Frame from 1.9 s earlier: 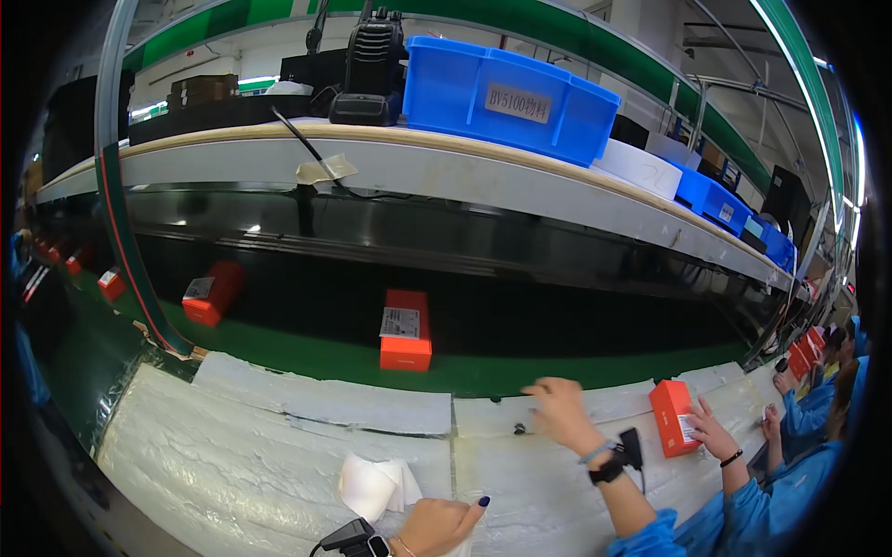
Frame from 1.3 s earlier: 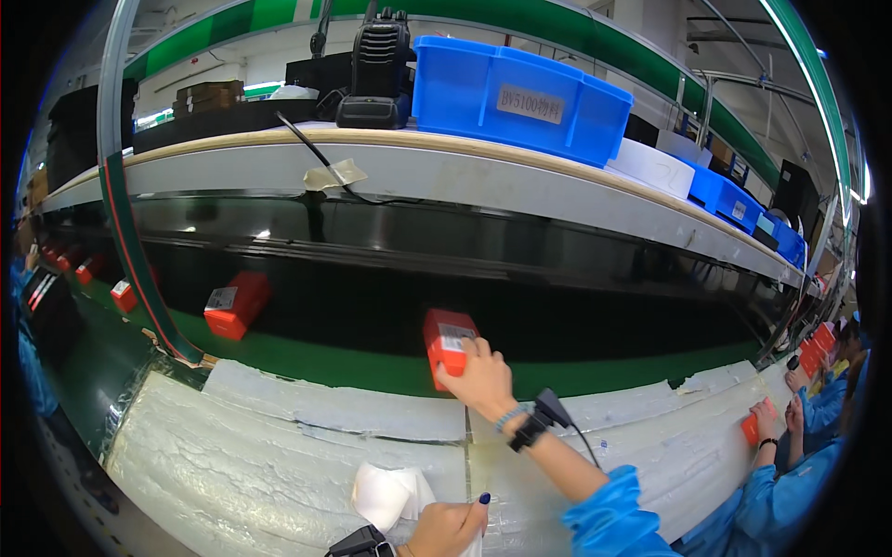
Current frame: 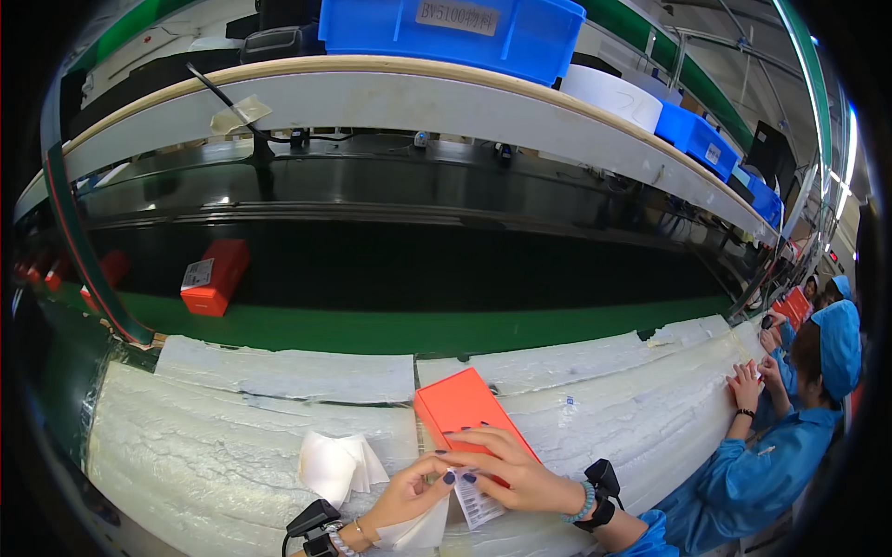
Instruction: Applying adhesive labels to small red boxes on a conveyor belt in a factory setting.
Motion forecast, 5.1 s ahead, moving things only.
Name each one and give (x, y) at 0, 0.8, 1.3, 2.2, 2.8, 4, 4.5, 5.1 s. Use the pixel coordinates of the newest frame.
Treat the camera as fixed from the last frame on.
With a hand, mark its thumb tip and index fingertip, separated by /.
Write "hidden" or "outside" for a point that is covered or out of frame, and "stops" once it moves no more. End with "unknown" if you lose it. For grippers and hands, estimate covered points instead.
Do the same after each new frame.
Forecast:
small red box: (471, 422) (471, 422) (471, 422) (473, 437) (749, 382) stops
small red box: (215, 277) (215, 277) (215, 277) (215, 277) (215, 277) (463, 422) (481, 445) (483, 445)
white barcode label: (475, 497) (504, 462) (501, 462) (494, 469) (693, 389) hidden hidden hidden
white barcode label: (198, 274) (198, 274) (198, 274) (198, 274) (198, 274) (460, 438) (480, 487) (458, 506)
left hand: (450, 476)/(459, 473) (467, 492)/(465, 492) (476, 493)/(474, 507) (469, 506)/(466, 513) (468, 481)/(447, 500) (459, 482)/(456, 487) (429, 457)/(434, 458) (433, 470)/(449, 473)
right hand: (476, 477)/(447, 456) (491, 449)/(461, 421) (490, 448)/(462, 420) (459, 459)/(435, 440) (542, 380)/(531, 364) (471, 477)/(478, 425) (497, 522)/(488, 480) (455, 489)/(432, 457)

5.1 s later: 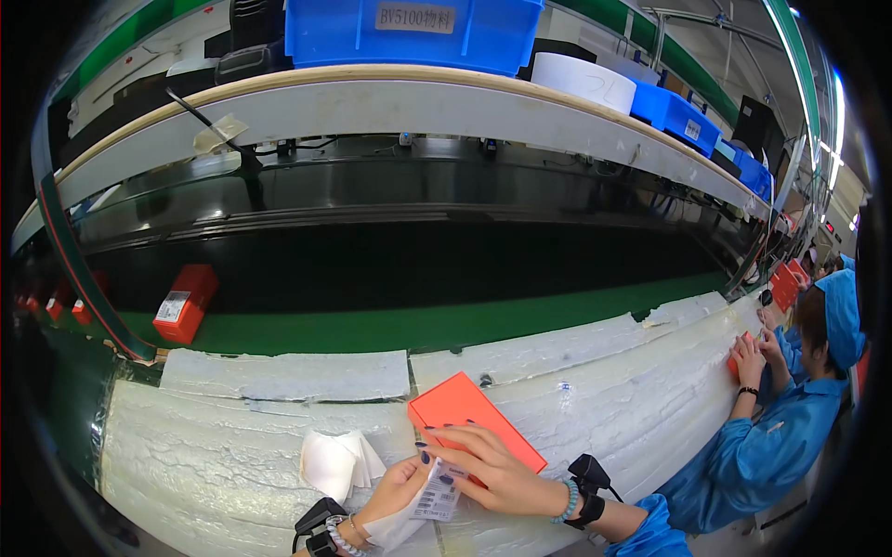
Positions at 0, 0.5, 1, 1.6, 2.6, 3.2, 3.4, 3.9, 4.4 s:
small red box: (474, 432) (474, 432) (474, 432) (474, 432) (616, 383) (688, 365) (688, 365) (688, 365) hidden
small red box: (184, 304) (184, 304) (184, 304) (184, 304) (184, 304) (184, 304) (184, 304) (308, 291) (437, 424)
white barcode label: (439, 492) (517, 448) (503, 461) (500, 459) hidden (702, 372) hidden hidden hidden
white barcode label: (171, 306) (171, 306) (171, 306) (171, 306) (171, 306) (171, 306) (171, 306) (297, 293) (421, 457)
left hand: (430, 462)/(447, 465) (417, 446)/(426, 451) (479, 500)/(476, 504) (482, 497)/(482, 506) (463, 482)/(441, 507) (367, 417)/(355, 436) (379, 422)/(368, 426) (378, 422)/(369, 418) (397, 438)/(403, 443)
right hand: (452, 480)/(426, 449) (539, 433)/(520, 404) (490, 449)/(457, 422) (491, 447)/(460, 423) (601, 391)/(593, 380) (446, 403)/(427, 391) (357, 366)/(346, 337) (300, 327)/(327, 295) (459, 483)/(471, 432)

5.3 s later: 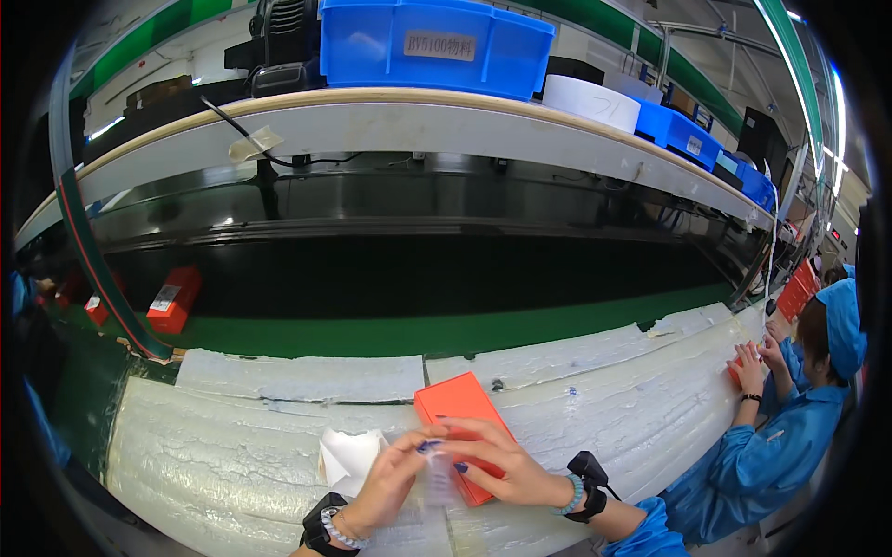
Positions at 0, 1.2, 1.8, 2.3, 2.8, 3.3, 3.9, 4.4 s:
small red box: (463, 432) (463, 432) (463, 432) (583, 401) (685, 376) stops
white barcode label: (438, 473) (491, 458) (475, 463) (623, 424) (692, 390) hidden hidden hidden
pile of white backing papers: (351, 457) (351, 457) (351, 457) (351, 457) (367, 460) (364, 460) (365, 445) (357, 460)
left hand: (425, 453)/(438, 448) (466, 495)/(462, 499) (466, 492)/(462, 499) (392, 518)/(405, 510) (356, 468)/(363, 427) (357, 475)/(358, 427) (356, 464)/(355, 420) (357, 448)/(352, 426)
right hand: (470, 468)/(442, 451) (481, 448)/(452, 421) (476, 467)/(452, 436) (573, 418)/(566, 406) (482, 440)/(462, 427) (457, 446)/(440, 428) (453, 438)/(436, 423) (456, 433)/(441, 420)

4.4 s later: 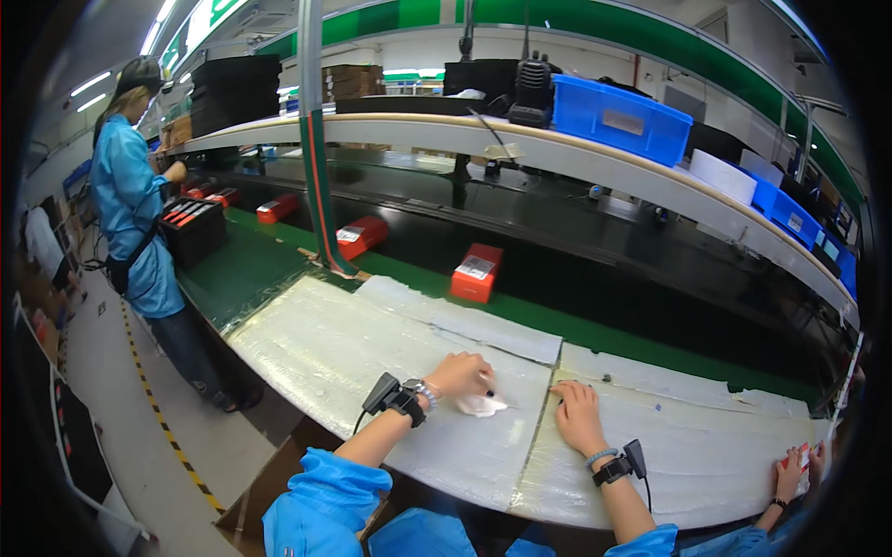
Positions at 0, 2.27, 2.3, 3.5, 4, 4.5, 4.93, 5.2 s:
small red box: (477, 272) (477, 272) (477, 272) (580, 390) (578, 401) stops
white barcode label: (475, 267) (475, 267) (475, 267) (613, 342) (611, 324) (592, 302) (623, 337) (605, 375)
white label backing sheets: hidden hidden hidden hidden hidden (555, 361) (521, 427) (521, 444)
left hand: (484, 390)/(488, 373) (551, 366)/(550, 365) (550, 365)/(549, 364) (546, 363)/(546, 375) (570, 371)/(566, 377) (538, 342)/(550, 347) (549, 415)/(545, 422) (553, 436)/(547, 441)
right hand: (563, 406)/(557, 390) (555, 347)/(567, 320) (552, 340)/(567, 313) (577, 432)/(596, 403) (597, 381)/(588, 356) (590, 384)/(584, 360) (598, 396)/(594, 361) (586, 405)/(579, 375)

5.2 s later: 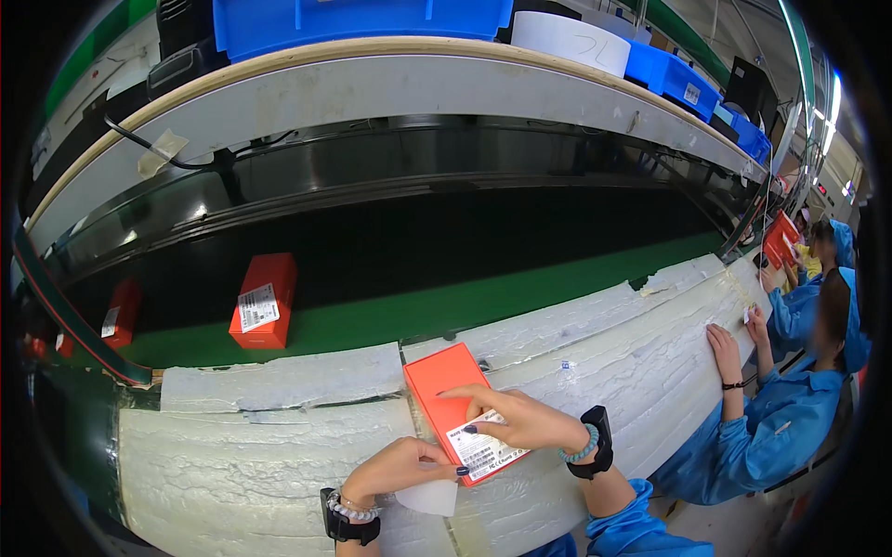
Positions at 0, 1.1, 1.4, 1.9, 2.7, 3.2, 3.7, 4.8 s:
small red box: (463, 412) (463, 412) (457, 412) (746, 343) (746, 343) (746, 343) (746, 343) hidden
small red box: (265, 301) (265, 301) (265, 301) (265, 301) (390, 336) (445, 404) stops
white barcode label: (485, 444) (462, 453) (569, 415) (673, 355) hidden hidden hidden hidden
white barcode label: (258, 308) (258, 308) (258, 308) (258, 308) (375, 352) (439, 466) (401, 491) (449, 456)
white label backing sheets: (428, 497) (433, 492) (401, 443) (360, 414) (374, 421) (400, 454) hidden (399, 491)
left hand: (457, 474)/(454, 473) (456, 468)/(451, 470) (400, 431)/(409, 417) (346, 402)/(350, 384) (361, 403)/(374, 392) (416, 413)/(416, 415) (419, 419)/(429, 417) (449, 464)/(443, 464)
right hand: (475, 427)/(445, 393) (469, 438)/(447, 410) (453, 441)/(438, 420) (526, 341)/(515, 320) (404, 376)/(427, 323) (476, 479)/(457, 440) (439, 425)/(409, 399) (467, 418)/(439, 385)

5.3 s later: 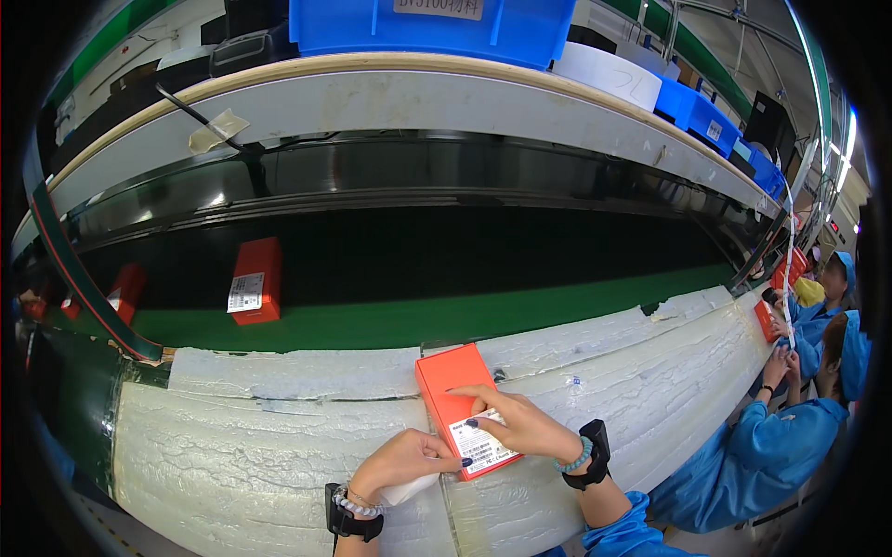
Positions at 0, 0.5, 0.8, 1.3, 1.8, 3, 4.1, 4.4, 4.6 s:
small red box: (466, 408) (466, 408) (476, 409) (667, 361) (667, 361) (667, 361) (667, 361) hidden hidden
small red box: (255, 280) (255, 280) (255, 280) (255, 280) (255, 280) (255, 280) (406, 266) (415, 323) (439, 389)
white barcode label: (484, 441) (466, 450) (584, 418) (682, 371) (682, 371) hidden hidden hidden hidden
white barcode label: (245, 292) (245, 292) (245, 292) (245, 292) (245, 292) (245, 292) (416, 270) (427, 328) (459, 402)
white label backing sheets: (408, 489) (403, 481) (376, 453) (381, 445) (400, 438) (414, 420) (393, 413) (398, 414) (401, 413)
left hand: (460, 466)/(455, 467) (448, 450)/(449, 455) (380, 388)/(399, 411) (350, 376)/(372, 415) (364, 379)/(398, 409) (404, 397)/(409, 393) (380, 395)/(397, 398) (375, 395)/(392, 395) (382, 395)/(392, 390)
right hand: (480, 422)/(455, 390) (466, 432)/(446, 408) (463, 437)/(454, 420) (527, 408)/(518, 392) (401, 458)/(405, 452) (422, 424)/(419, 422) (401, 304)/(427, 286) (427, 359)/(452, 315) (455, 429)/(480, 380)

